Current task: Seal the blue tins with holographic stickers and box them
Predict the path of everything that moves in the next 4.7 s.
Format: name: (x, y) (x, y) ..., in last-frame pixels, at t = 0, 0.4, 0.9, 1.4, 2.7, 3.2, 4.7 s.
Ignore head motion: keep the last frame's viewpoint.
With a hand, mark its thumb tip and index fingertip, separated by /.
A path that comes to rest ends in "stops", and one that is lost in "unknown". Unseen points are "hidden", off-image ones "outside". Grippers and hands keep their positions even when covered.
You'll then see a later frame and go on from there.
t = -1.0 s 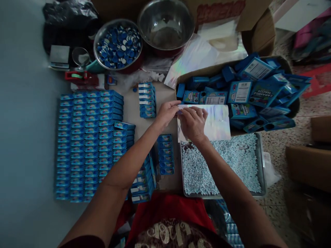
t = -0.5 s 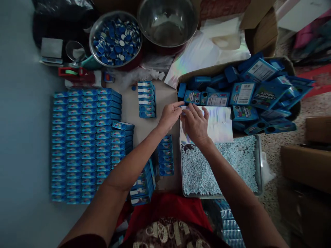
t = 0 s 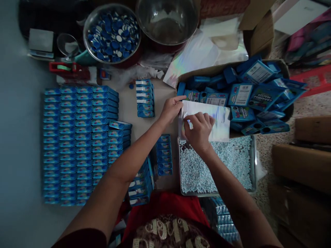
holographic sticker strip: (183, 124) (165, 113) (141, 118) (141, 107) stops
holographic sticker strip: hidden (181, 131) (158, 124) (146, 120) (148, 116) (140, 119) (146, 113)
left hand: (184, 103)/(188, 96) (158, 96)/(168, 107) (145, 114)/(145, 118) (141, 105)/(141, 108) (137, 104)/(136, 107) (141, 118)/(139, 122) (142, 109)/(141, 110)
right hand: (187, 120)/(186, 123) (172, 113)/(176, 116) (146, 117)/(154, 120) (147, 105)/(150, 107) (151, 103)/(156, 105) (142, 113)/(154, 111) (151, 111)/(157, 108)

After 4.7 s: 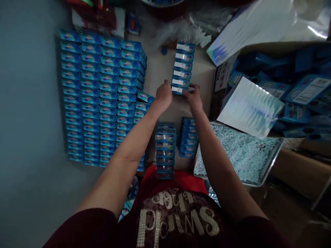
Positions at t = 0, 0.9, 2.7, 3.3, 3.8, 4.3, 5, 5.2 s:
holographic sticker sheet: (250, 107) (250, 107) (250, 107) (250, 107) (247, 111) (251, 114) (255, 112) (263, 105)
row of six blue tins: (188, 138) (187, 137) (190, 59) (196, 97) stops
left hand: (174, 85)/(171, 85) (197, 156)/(193, 150) unknown
right hand: (182, 89)/(188, 87) (186, 120)/(187, 119) (201, 63)/(184, 70) (198, 132)/(195, 133) (279, 101)/(274, 96) (246, 88)/(240, 82) (242, 104)/(236, 106) (256, 114)/(253, 117)

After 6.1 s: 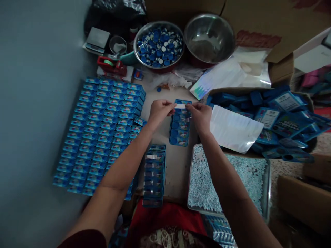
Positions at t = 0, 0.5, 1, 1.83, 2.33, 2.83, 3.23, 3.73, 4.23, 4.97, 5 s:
holographic sticker sheet: (236, 129) (236, 129) (236, 129) (236, 129) (236, 129) (236, 129) (230, 132) (230, 131) (233, 130) (231, 128) (231, 128)
holographic sticker strip: (188, 120) (185, 115) (188, 112) (176, 110) stops
holographic sticker strip: hidden hidden hidden hidden hidden hidden hidden hidden (232, 136) (179, 127) (178, 125)
left hand: (176, 104)/(175, 106) (176, 102)/(172, 103) (173, 99)/(170, 104) (172, 109)/(170, 111) (178, 109)/(170, 112) (194, 98)/(193, 93) (222, 113)/(222, 113) (221, 111)/(222, 113) (227, 110)/(228, 106) (177, 122)/(171, 125) (176, 121)/(170, 124)
right hand: (188, 104)/(188, 108) (184, 102)/(187, 105) (191, 98)/(197, 101) (185, 108)/(191, 104) (184, 109)/(190, 104) (201, 120)/(201, 116) (233, 116)/(231, 110) (226, 126)/(225, 117) (239, 140)/(237, 144) (186, 124)/(185, 129) (185, 123)/(184, 127)

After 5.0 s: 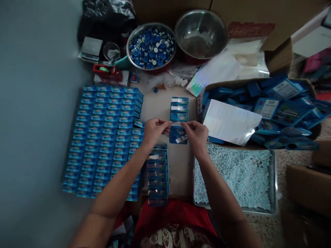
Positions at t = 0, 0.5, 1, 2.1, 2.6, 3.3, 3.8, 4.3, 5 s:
holographic sticker sheet: (232, 123) (232, 123) (232, 123) (232, 123) (232, 123) (224, 126) (223, 125) (225, 124) (230, 124)
holographic sticker strip: (176, 123) (174, 116) stops
holographic sticker strip: (181, 139) (178, 130) (182, 129) (172, 123) (174, 124) stops
holographic sticker strip: hidden hidden hidden hidden hidden hidden hidden (237, 128) (191, 144)
left hand: (175, 120)/(169, 123) (171, 114)/(168, 116) (171, 113)/(166, 114) (170, 122)/(167, 126) unknown
right hand: (183, 121)/(184, 125) (181, 114)/(182, 118) (185, 115)/(190, 115) (180, 122)/(186, 120) (179, 122)/(188, 123) (238, 112)/(235, 105) (230, 123)/(231, 111) (239, 134)/(235, 136) (198, 145)/(197, 148)

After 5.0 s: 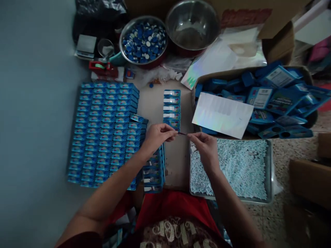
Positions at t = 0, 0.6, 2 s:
holographic sticker strip: (182, 134) (167, 123) (168, 123)
holographic sticker strip: (192, 148) (171, 134) (166, 133)
left hand: (179, 130)/(175, 132) (166, 120)/(162, 122) (164, 131)/(159, 134)
right hand: (187, 133)/(188, 138) (173, 121)/(175, 126) (171, 130)/(181, 125)

